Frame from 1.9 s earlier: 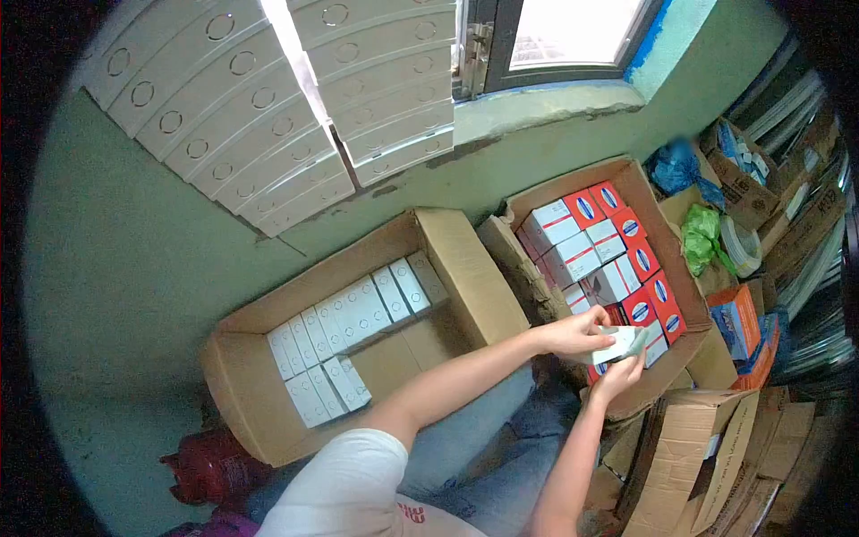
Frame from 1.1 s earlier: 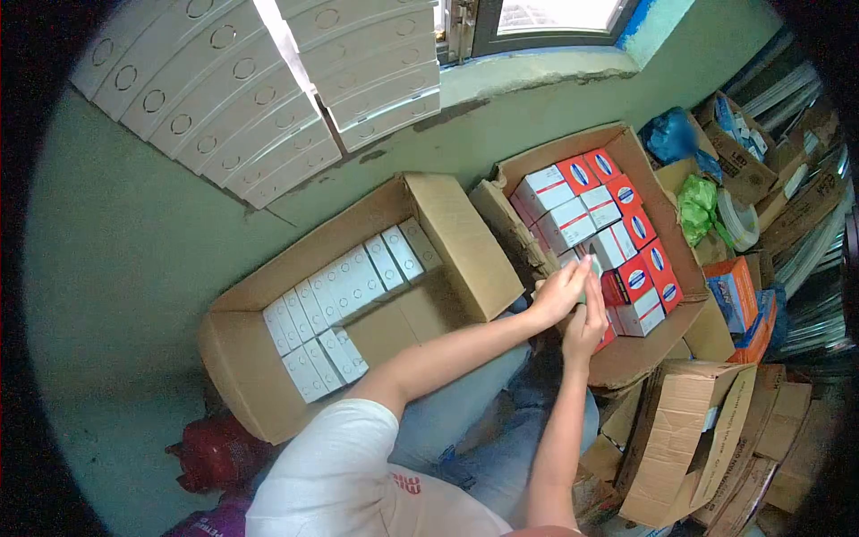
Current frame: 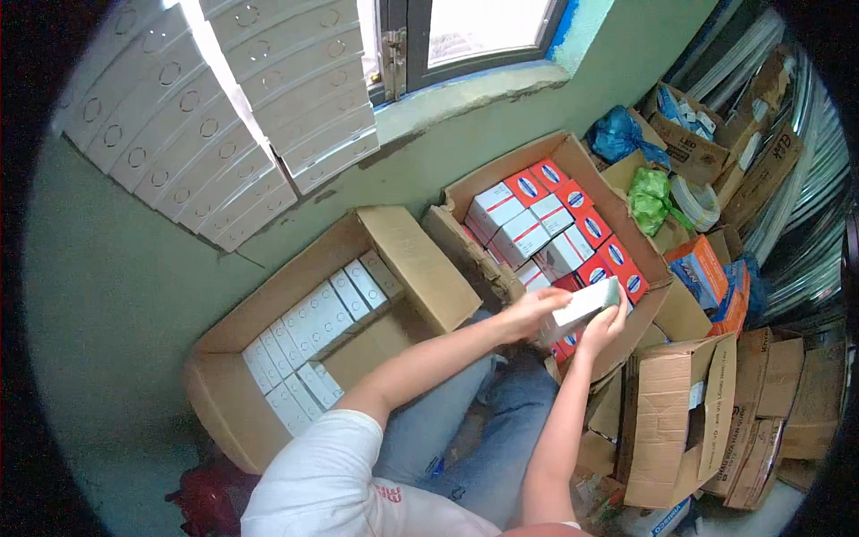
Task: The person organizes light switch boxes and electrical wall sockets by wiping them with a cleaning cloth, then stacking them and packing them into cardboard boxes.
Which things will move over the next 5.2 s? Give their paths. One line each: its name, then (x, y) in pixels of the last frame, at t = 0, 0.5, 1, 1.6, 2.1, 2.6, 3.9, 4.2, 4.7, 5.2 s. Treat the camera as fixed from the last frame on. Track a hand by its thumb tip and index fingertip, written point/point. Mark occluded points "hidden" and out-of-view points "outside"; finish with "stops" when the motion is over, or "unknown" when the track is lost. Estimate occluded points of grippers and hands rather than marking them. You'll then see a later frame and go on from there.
white plastic switch box: (585, 302) (563, 301) (558, 294) (559, 299) (557, 287) (562, 299) (546, 295) (537, 289) (541, 283) (553, 280)
green cleaning cloth: (611, 294) (590, 293) (577, 293) (581, 289) (565, 286) (592, 297) (571, 289) (544, 285) (568, 283) (580, 311)
left hand: (567, 294)/(573, 298) (553, 296)/(564, 294) (549, 269)/(548, 292) (546, 269)/(551, 291) (536, 264)/(548, 279) (541, 264)/(541, 295) (522, 256)/(524, 288) (508, 252)/(514, 286) (547, 266)/(538, 292) (574, 292)/(560, 297)
right hand: (614, 305)/(617, 284) (593, 307)/(595, 281) (584, 309)/(584, 280) (579, 314)/(580, 286) (566, 303)/(569, 277) (597, 308)/(597, 288) (568, 308)/(573, 284) (543, 308)/(545, 278) (549, 315)/(569, 281) (557, 324)/(561, 308)

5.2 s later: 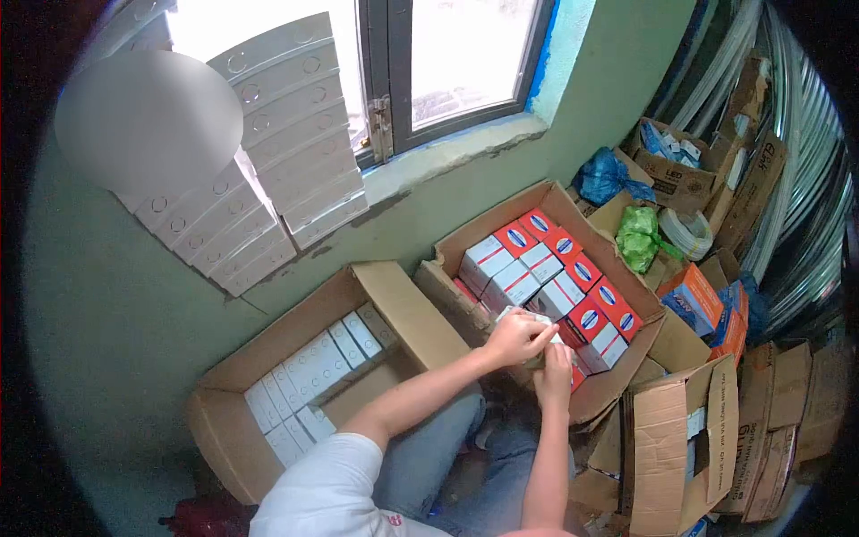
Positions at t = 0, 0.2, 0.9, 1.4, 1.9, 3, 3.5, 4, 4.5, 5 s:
white plastic switch box: (534, 324) (551, 327) (569, 329) (563, 319) (573, 332) (567, 321) (570, 327) (574, 328) (575, 333) (585, 333)
left hand: (553, 333)/(542, 339) (541, 322)/(523, 294) (559, 330)/(546, 299) (555, 322)/(542, 287) (560, 327)/(553, 300) (560, 333)/(561, 297) (562, 339)/(566, 304) (562, 333)/(564, 307) (566, 337)/(568, 311) (566, 355)/(570, 336)
right hand: (542, 365)/(544, 350) (545, 364)/(549, 348) (567, 370)/(566, 354) (559, 332)/(554, 334) (570, 328)/(554, 333) (560, 348)/(560, 341) (560, 341)/(553, 334) (575, 333)/(571, 323) (572, 335)/(570, 328) (593, 334)/(585, 330)

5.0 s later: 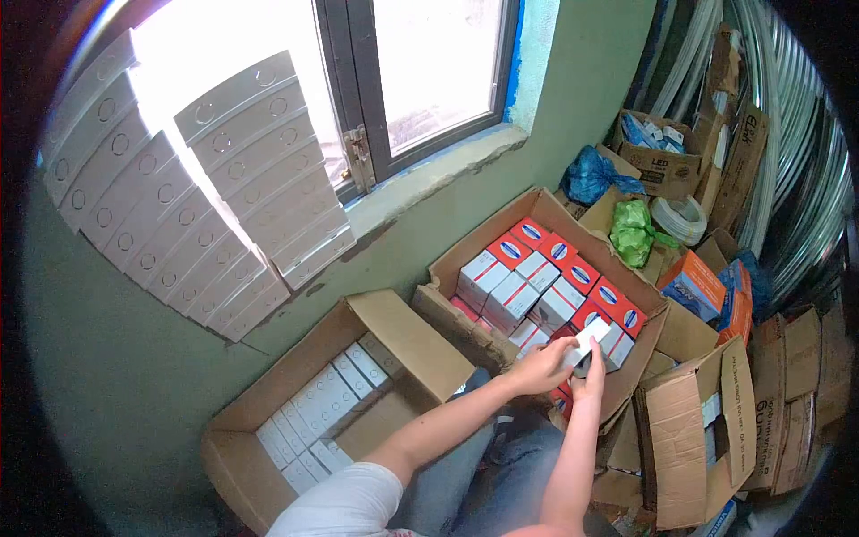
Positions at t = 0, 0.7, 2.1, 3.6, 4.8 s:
white plastic switch box: (588, 340) (572, 332) (580, 346) (446, 197) hidden
green cleaning cloth: (582, 365) (576, 361) (570, 349) (557, 355) (523, 362)
left hand: (570, 364)/(573, 345) (561, 327)/(554, 316) (561, 338)/(561, 326) (424, 300)/(424, 221) unknown
right hand: (596, 339)/(588, 335) (574, 370)/(572, 358) (559, 348)/(559, 339) (574, 340)/(577, 344) (524, 356)/(531, 359)

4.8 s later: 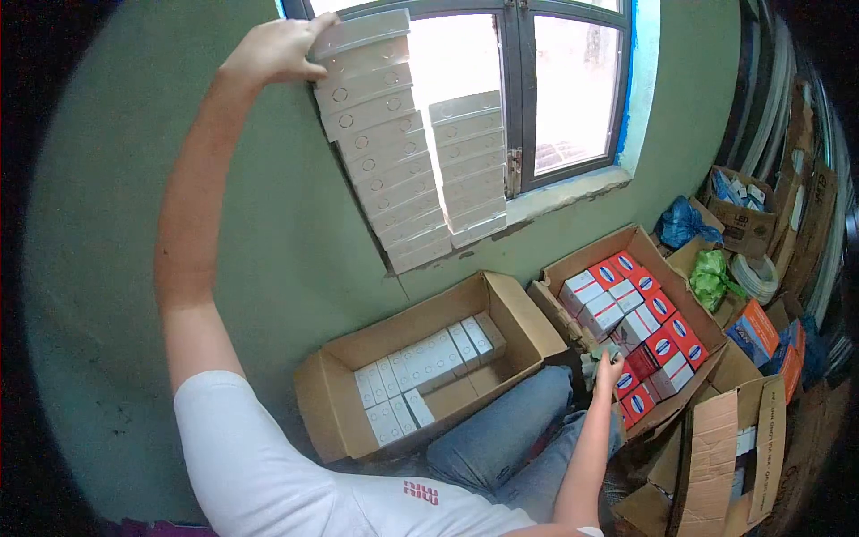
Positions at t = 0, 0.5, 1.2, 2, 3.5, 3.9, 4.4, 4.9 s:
white plastic switch box: (362, 34) (479, 118) stops
green cleaning cloth: (603, 354) (601, 352) (601, 370) (618, 362) (622, 350) (660, 319) (637, 319) (646, 321)
white plastic switch box: (419, 408) (419, 408) (419, 408) hidden (486, 320) (640, 311) (646, 321) (639, 324)
left hand: (325, 66)/(326, 20) (443, 82)/(423, 50) (576, 179)/(578, 152) (685, 497)/(687, 476) (488, 331)/(484, 318) (621, 282)/(624, 307) (623, 293)/(632, 322) (620, 292)/(625, 323)
right hand: (605, 348)/(610, 354) (602, 351)/(609, 355) (620, 359)/(615, 353) (631, 361)/(628, 361) (632, 347)/(633, 341) (653, 324)/(664, 327) (633, 326)/(642, 321) (642, 328)/(651, 326)

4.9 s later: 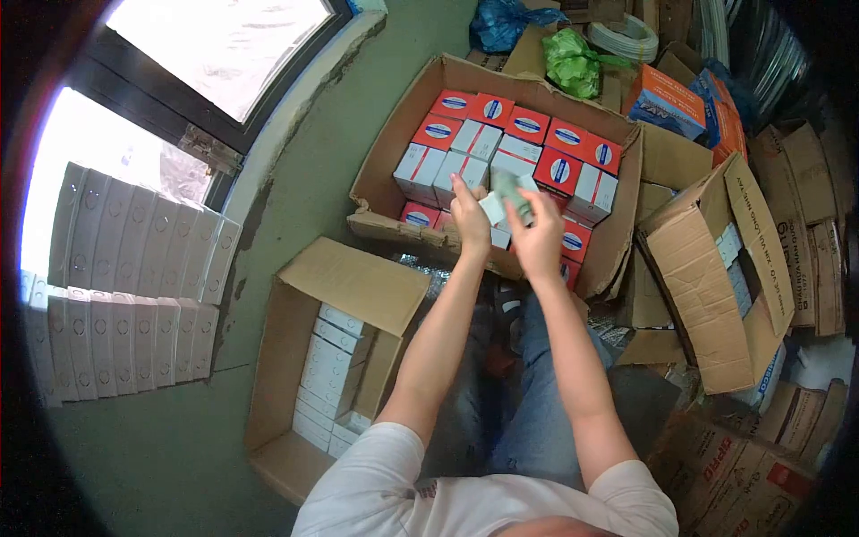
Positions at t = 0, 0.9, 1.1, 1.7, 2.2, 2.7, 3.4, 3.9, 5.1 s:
green cleaning cloth: (510, 192) (542, 187) (549, 182) (521, 196) (527, 189) (511, 199) (533, 176) (575, 177) (500, 189)
white plastic switch box: (502, 201) (515, 204) (522, 201) (511, 206) (498, 201) (508, 207) (511, 183) (538, 202) (493, 199)
left hand: (443, 176)/(480, 210) (465, 179)/(493, 211) (492, 174)/(511, 200) (499, 196)/(507, 195) (437, 180)/(462, 207) (450, 177)/(467, 206) (468, 168)/(484, 194) (526, 199)/(529, 191) (457, 177)/(471, 205)
right hand: (509, 206)/(521, 194) (539, 192)/(551, 181) (546, 188)/(552, 182) (521, 199)/(527, 185) (525, 194)/(532, 182) (517, 213)/(521, 198) (533, 191)/(541, 178) (579, 181)/(572, 177) (503, 201)/(511, 190)

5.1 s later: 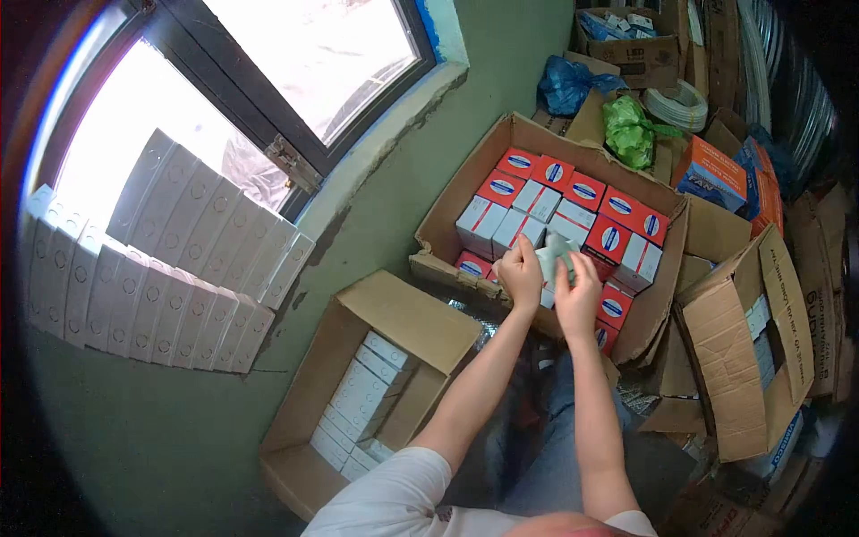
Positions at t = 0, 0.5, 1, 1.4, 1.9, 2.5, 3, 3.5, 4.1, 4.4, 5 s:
green cleaning cloth: (560, 252) (584, 248) (598, 252) (612, 244) (564, 248) (563, 251) (545, 257) (546, 254) (584, 245) (573, 248) (565, 256)
white plastic switch box: (550, 260) (556, 262) (568, 266) (589, 266) (553, 256) (554, 254) (561, 255) (549, 248) (568, 249) (556, 265) (568, 254)
left hand: (522, 236)/(531, 263) (523, 237)/(530, 263) (530, 235)/(537, 266) (574, 255)/(579, 257) (542, 241)/(551, 247) (508, 235)/(532, 264) (505, 233)/(528, 264) (486, 230)/(509, 255) (539, 229)/(553, 235) (530, 235)/(543, 241) (529, 239)/(545, 239)
right hand: (561, 263)/(569, 254) (585, 255)/(590, 251) (599, 255)/(601, 253) (627, 253)/(617, 247) (571, 261)/(578, 244) (560, 266)/(567, 254) (549, 275)/(553, 257) (546, 279)/(544, 250) (571, 267)/(573, 237) (566, 272)/(562, 241) (561, 280)/(553, 248)

